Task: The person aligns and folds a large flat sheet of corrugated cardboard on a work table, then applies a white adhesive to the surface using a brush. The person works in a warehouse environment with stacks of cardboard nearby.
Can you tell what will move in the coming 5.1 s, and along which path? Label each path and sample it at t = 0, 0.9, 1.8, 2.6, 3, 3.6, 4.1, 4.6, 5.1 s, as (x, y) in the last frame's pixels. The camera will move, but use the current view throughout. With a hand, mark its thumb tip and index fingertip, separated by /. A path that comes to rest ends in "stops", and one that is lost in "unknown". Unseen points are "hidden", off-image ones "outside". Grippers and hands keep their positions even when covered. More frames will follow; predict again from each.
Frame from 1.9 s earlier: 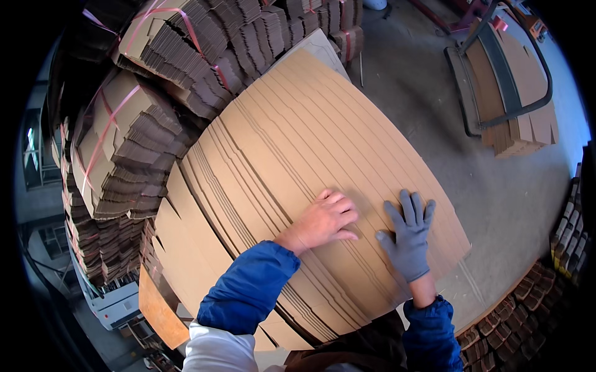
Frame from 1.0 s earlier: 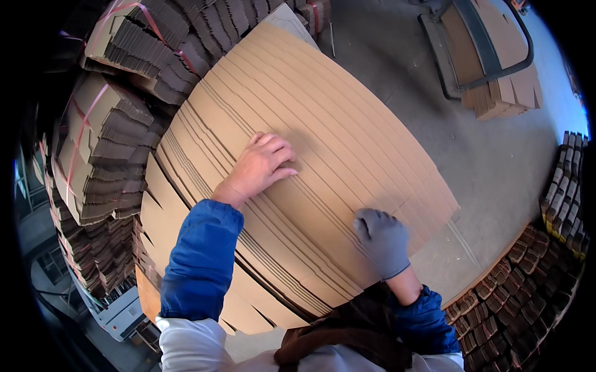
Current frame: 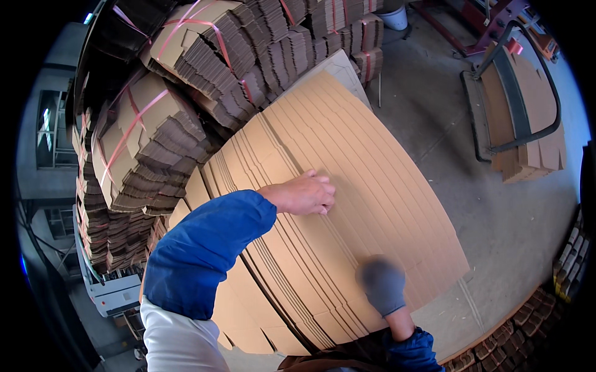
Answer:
fanned stack of flat cardboard sheets: (319, 206) (317, 209) (333, 222) (336, 223) (337, 224) (333, 222) (317, 209) (310, 207) (310, 206)
left hand: (323, 215)/(320, 213) (324, 228)/(326, 200) (321, 225)/(322, 191) (323, 225)/(322, 192) (323, 226)/(322, 192) (323, 228)/(323, 194) (331, 236)/(333, 221) (340, 240)/(336, 226) (337, 242)/(331, 229)
right hand: (363, 273)/(367, 274) (363, 270)/(369, 269) (383, 280)/(388, 277) (379, 290)/(381, 291) (380, 290)/(381, 290) (357, 246)/(364, 223) stops

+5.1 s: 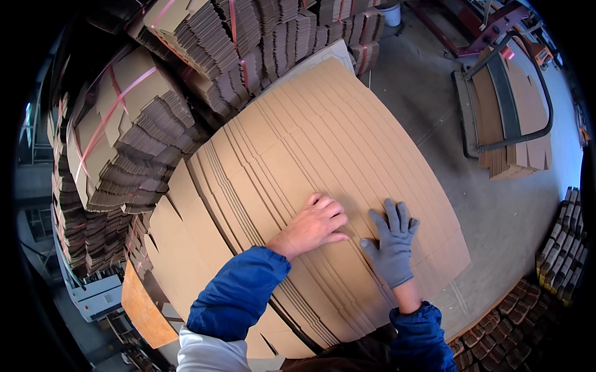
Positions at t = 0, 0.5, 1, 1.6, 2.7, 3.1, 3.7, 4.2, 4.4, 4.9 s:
fanned stack of flat cardboard sheets: (315, 200) (316, 200) (317, 200) (328, 205) (313, 201) (311, 201) (311, 200) (324, 214) (325, 214) (334, 223)
left hand: (346, 238)/(340, 224) (344, 240)/(340, 225) (341, 239)/(337, 224) (337, 240)/(337, 224) (341, 242)/(334, 228) (337, 245)/(331, 231) (335, 245)/(328, 232) (334, 241)/(329, 228) (336, 242)/(331, 229) (351, 273)/(349, 262)
right hand: (364, 243)/(373, 213) (364, 242)/(373, 213) (364, 241)/(372, 212) (365, 241)/(371, 212) (353, 245)/(363, 215) (354, 246)/(364, 215) (355, 246)/(364, 215) (378, 247)/(384, 224) (361, 255)/(367, 228) (357, 259)/(362, 229)

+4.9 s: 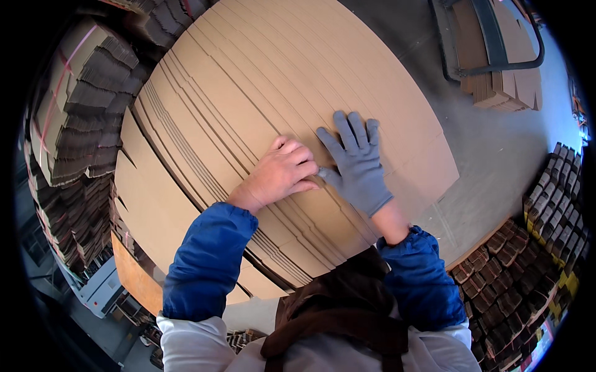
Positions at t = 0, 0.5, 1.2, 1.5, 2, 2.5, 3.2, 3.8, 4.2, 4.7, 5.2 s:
fanned stack of flat cardboard sheets: (287, 130) (293, 134) (292, 132) (293, 132) (288, 129) (277, 125) (256, 130) (248, 130) (249, 127) (256, 123) (258, 118)
left hand: (314, 188)/(310, 174) (312, 191)/(310, 176) (312, 189)/(308, 177) (313, 190)/(308, 177) (315, 191)/(309, 178) (313, 190)/(310, 176) (305, 171)/(296, 155) (257, 137)/(253, 131) (243, 142)/(241, 142) (242, 142)/(238, 142) (249, 134)/(244, 131)
right hand: (320, 172)/(320, 133) (321, 172)/(321, 134) (321, 171)/(321, 133) (322, 172)/(322, 133) (324, 172)/(322, 134) (324, 173)/(323, 133) (306, 195)/(313, 189) (289, 194)/(297, 192) (291, 193)/(297, 192) (290, 192)/(294, 191) (297, 187)/(299, 182)

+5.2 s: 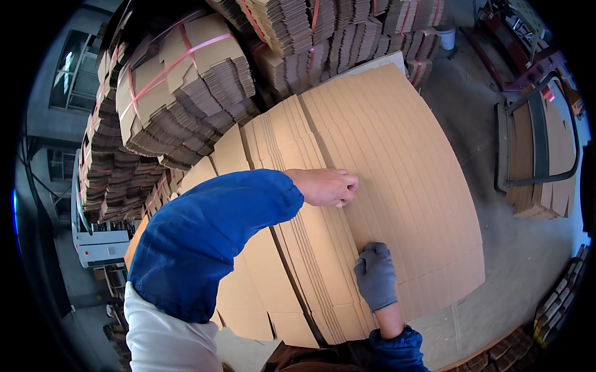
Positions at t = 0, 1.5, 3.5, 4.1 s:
fanned stack of flat cardboard sheets: (349, 195) (349, 203) (348, 214) (358, 210)
left hand: (338, 205)/(335, 202) (343, 201)/(344, 201) (340, 208)/(335, 174) (331, 190)/(333, 174)
right hand: (359, 261)/(362, 257) (364, 255)/(369, 251) (377, 255)/(383, 249) (361, 261)/(368, 262)

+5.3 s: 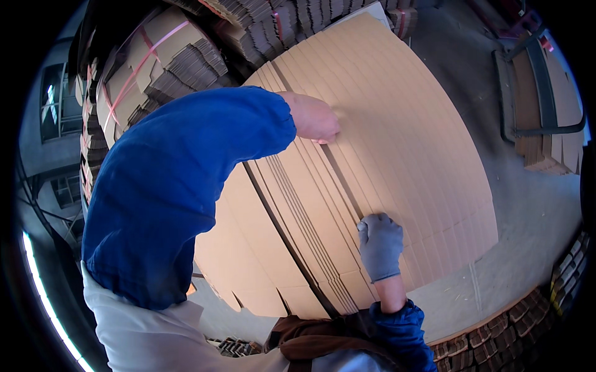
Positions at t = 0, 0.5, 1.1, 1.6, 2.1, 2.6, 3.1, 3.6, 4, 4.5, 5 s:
fanned stack of flat cardboard sheets: (349, 163) (350, 163) (348, 170) (358, 177) (347, 163) (339, 151) (333, 148) (334, 147) (340, 151) stops
left hand: (317, 139)/(314, 137) (319, 139)/(316, 136) (334, 198)/(333, 161) (330, 195)/(330, 160) (332, 197)/(331, 162) (331, 150)/(324, 139) (333, 148)/(324, 137) (332, 148)/(323, 138) (330, 151)/(322, 139) (340, 190)/(336, 176) (335, 191)/(331, 176)
right hand: (361, 225)/(364, 226) (362, 224)/(366, 225) (378, 220)/(382, 220) (385, 271)/(391, 272) (373, 225)/(383, 204) (345, 179)/(351, 153) (345, 181)/(353, 154) (345, 182)/(352, 155) stops

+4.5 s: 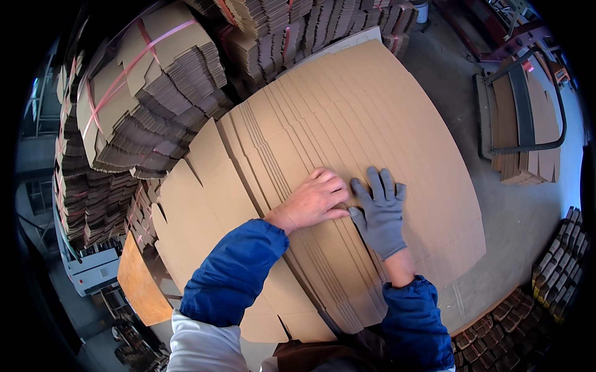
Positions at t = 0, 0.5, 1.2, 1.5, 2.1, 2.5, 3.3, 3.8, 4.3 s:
fanned stack of flat cardboard sheets: (340, 177) (340, 178) (350, 206) (354, 208) (346, 189) (356, 200) (340, 185) (340, 183) (348, 199)
left hand: (345, 216)/(342, 202) (340, 217)/(337, 203) (344, 237)/(346, 227) (343, 238)/(346, 228) (345, 240)/(348, 230) (342, 236)/(344, 225) (340, 246)/(340, 233) (338, 248)/(337, 235) (335, 245)/(337, 231)
right hand: (352, 210)/(356, 182) (352, 211)/(356, 182) (365, 240)/(368, 213) (364, 239)/(368, 213) (365, 247)/(376, 223) (374, 290)/(379, 288) (363, 257)/(370, 236) (365, 258)/(372, 237) (372, 257)/(378, 236)

